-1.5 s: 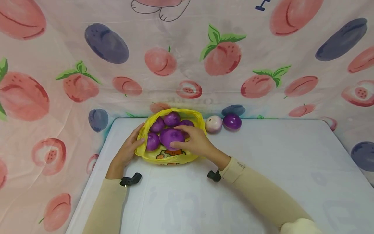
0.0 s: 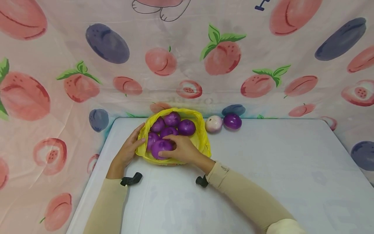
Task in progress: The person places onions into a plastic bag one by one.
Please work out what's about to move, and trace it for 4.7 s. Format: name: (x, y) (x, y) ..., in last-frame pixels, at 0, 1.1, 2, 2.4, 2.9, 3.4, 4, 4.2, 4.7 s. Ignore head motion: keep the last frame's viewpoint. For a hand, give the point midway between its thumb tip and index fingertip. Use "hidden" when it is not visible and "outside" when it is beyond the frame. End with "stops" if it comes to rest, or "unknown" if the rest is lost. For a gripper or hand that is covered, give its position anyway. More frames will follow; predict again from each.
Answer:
right hand: (162, 146) (160, 151) (165, 149) (173, 142) (185, 132) (197, 126) (219, 120) (224, 119) (230, 115)

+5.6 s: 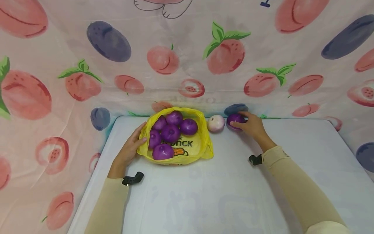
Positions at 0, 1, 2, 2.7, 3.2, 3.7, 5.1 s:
purple onion: (236, 122) (235, 122) (226, 123) (214, 127) (205, 127) (195, 128) (188, 131)
right hand: (235, 118) (235, 118) (225, 120) (213, 124) (203, 124) (193, 124) (185, 128)

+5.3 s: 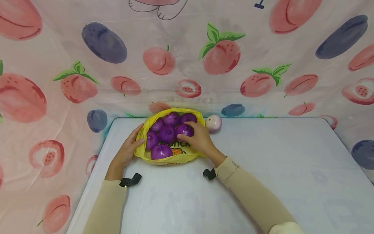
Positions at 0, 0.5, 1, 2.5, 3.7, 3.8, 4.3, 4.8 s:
right hand: (183, 129) (182, 132) (183, 132) (195, 125) (214, 116) (215, 117) (214, 121) (214, 121)

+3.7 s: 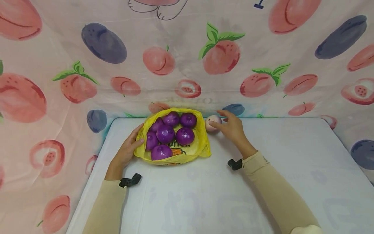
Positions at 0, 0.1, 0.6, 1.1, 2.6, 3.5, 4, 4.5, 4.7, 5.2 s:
white onion: (213, 124) (213, 124) (213, 124) (213, 123) (212, 123) (196, 130) (189, 138) (184, 142) (183, 144) (182, 146)
right hand: (214, 117) (215, 117) (214, 121) (213, 121) (211, 121) (196, 129) (188, 136) (184, 140) (183, 142) (181, 144)

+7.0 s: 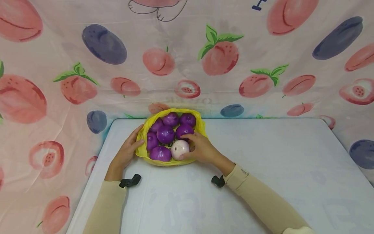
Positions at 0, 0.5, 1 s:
right hand: (181, 147) (187, 142) (205, 135)

